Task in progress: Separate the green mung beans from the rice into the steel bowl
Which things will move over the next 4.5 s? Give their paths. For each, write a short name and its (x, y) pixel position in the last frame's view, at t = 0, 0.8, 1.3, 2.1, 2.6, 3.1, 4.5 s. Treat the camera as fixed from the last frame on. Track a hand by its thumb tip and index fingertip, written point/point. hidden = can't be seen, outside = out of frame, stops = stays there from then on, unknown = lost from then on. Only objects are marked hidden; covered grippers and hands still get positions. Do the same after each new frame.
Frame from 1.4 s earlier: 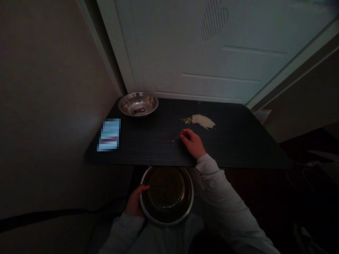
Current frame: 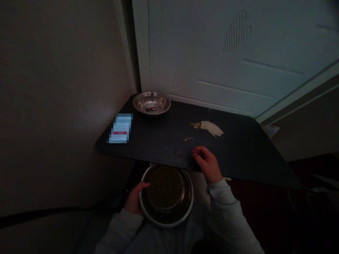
steel bowl of mung beans: (166, 193) (170, 191) (170, 190) (169, 189) (169, 189) (170, 189) (173, 189)
clear plastic scraper: (185, 152) (189, 151) (185, 151) (183, 149) (177, 151) (174, 157) (183, 147)
left hand: (152, 185)/(156, 182) (156, 180)/(159, 179) (156, 179)/(159, 179) (156, 178)/(158, 177) (155, 178)/(158, 176) (156, 177)/(160, 177) (158, 177)/(161, 175)
right hand: (195, 155)/(193, 153) (198, 152)/(196, 150) (194, 155)/(192, 152) (191, 153)/(189, 152) (185, 154)/(182, 153) (182, 162)/(178, 160) (192, 150)/(189, 148)

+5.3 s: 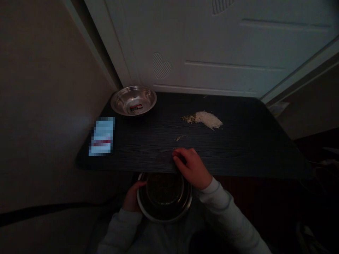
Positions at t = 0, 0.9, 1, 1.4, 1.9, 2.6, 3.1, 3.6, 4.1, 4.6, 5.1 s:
steel bowl of mung beans: (165, 193) (163, 193) (163, 193) (164, 194) (166, 196) (170, 195) stops
clear plastic scraper: (166, 155) (163, 157) (163, 159) (163, 164) (179, 156) (202, 133) (209, 123) (191, 134) (190, 135) (187, 138) (186, 137)
left hand: (148, 183)/(152, 181) (147, 183)/(150, 181) (147, 183)/(151, 181) (149, 183)/(151, 182) (151, 183)/(153, 182) (154, 183)/(156, 181) (158, 183)/(159, 183) (158, 181)/(160, 179) stops
right hand: (176, 158)/(173, 156) (173, 161)/(170, 158) (173, 163)/(169, 160) (172, 168)/(169, 166) (188, 156)/(189, 156) (210, 135)/(211, 135) (215, 128)/(213, 129) (199, 136)/(198, 138) (197, 138)/(197, 140) (195, 138)/(195, 140) (195, 137)/(194, 138)

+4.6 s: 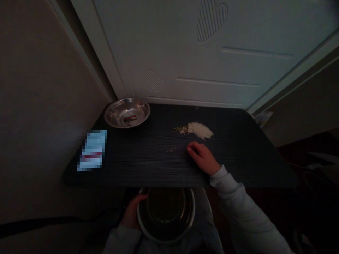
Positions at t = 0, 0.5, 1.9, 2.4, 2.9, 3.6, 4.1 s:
steel bowl of mung beans: (166, 212) (165, 212) (170, 211) (170, 211) (168, 210) (168, 216) (169, 219)
clear plastic scraper: (180, 149) (179, 148) (176, 150) (173, 157) (167, 173) (166, 176) (165, 162)
left hand: (150, 195)/(151, 195) (150, 195)/(153, 194) (153, 194)/(156, 192) (153, 193)/(156, 190) (151, 194)/(153, 187) (151, 202)/(154, 201) (150, 208)/(155, 205)
right hand: (188, 149)/(188, 151) (188, 148)/(187, 150) (182, 155)/(181, 155) (179, 162)/(181, 161) (173, 176)/(176, 174) (173, 183)/(173, 182) (170, 167)/(170, 163)

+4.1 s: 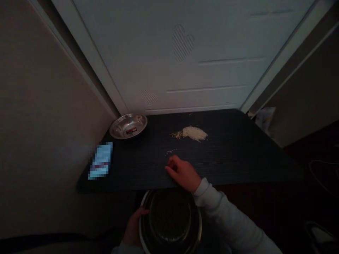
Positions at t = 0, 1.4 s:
clear plastic scraper: (162, 165) (196, 135)
left hand: (152, 211)/(156, 208) (148, 221)/(152, 218)
right hand: (166, 169)/(167, 166) (201, 138)/(205, 138)

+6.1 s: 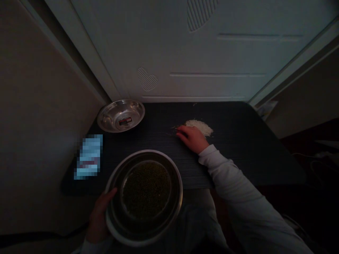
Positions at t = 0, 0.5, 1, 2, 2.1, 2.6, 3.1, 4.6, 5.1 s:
steel bowl of mung beans: (145, 197) (142, 215) (137, 245) (162, 222) (164, 220) (171, 213) (171, 210) (173, 210) (175, 212)
clear plastic scraper: (172, 132) (172, 133) (171, 137) (172, 139) (172, 139) (171, 148) (170, 155) (144, 149) (153, 150)
right hand: (177, 135)/(176, 132) (177, 137)/(176, 134) (177, 140)/(175, 137) (179, 142)/(175, 140) (179, 143)/(175, 141) (179, 151)/(175, 149) (179, 156)/(174, 154) (154, 151)/(146, 148) (162, 151)/(154, 150)

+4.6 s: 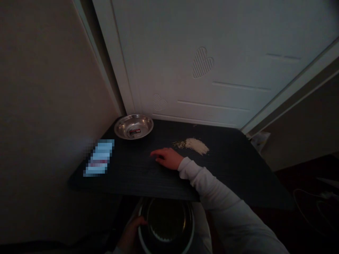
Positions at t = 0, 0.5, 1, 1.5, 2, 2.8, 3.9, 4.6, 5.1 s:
steel bowl of mung beans: (166, 224) (169, 225) (168, 225) (165, 221) (166, 221) (166, 221) (165, 221) (161, 220) (159, 220)
clear plastic scraper: (149, 157) (156, 159) (165, 159) (180, 160) (174, 171) (167, 185) (164, 189) (165, 176) (154, 186)
left hand: (149, 221)/(153, 212) (151, 219)/(154, 218) (152, 218)/(156, 209) (150, 215)/(152, 201) (150, 214)/(153, 205) (149, 212)/(152, 197) (149, 212)/(152, 198) (145, 213)/(148, 198) (143, 214)/(147, 198)
right hand: (157, 160)/(150, 156) (163, 160)/(157, 159) (174, 162)/(167, 158) (187, 164)/(184, 158) (182, 176)/(179, 169) (176, 187)/(172, 178) (174, 191)/(170, 182) (173, 180)/(170, 172) (163, 190)/(159, 181)

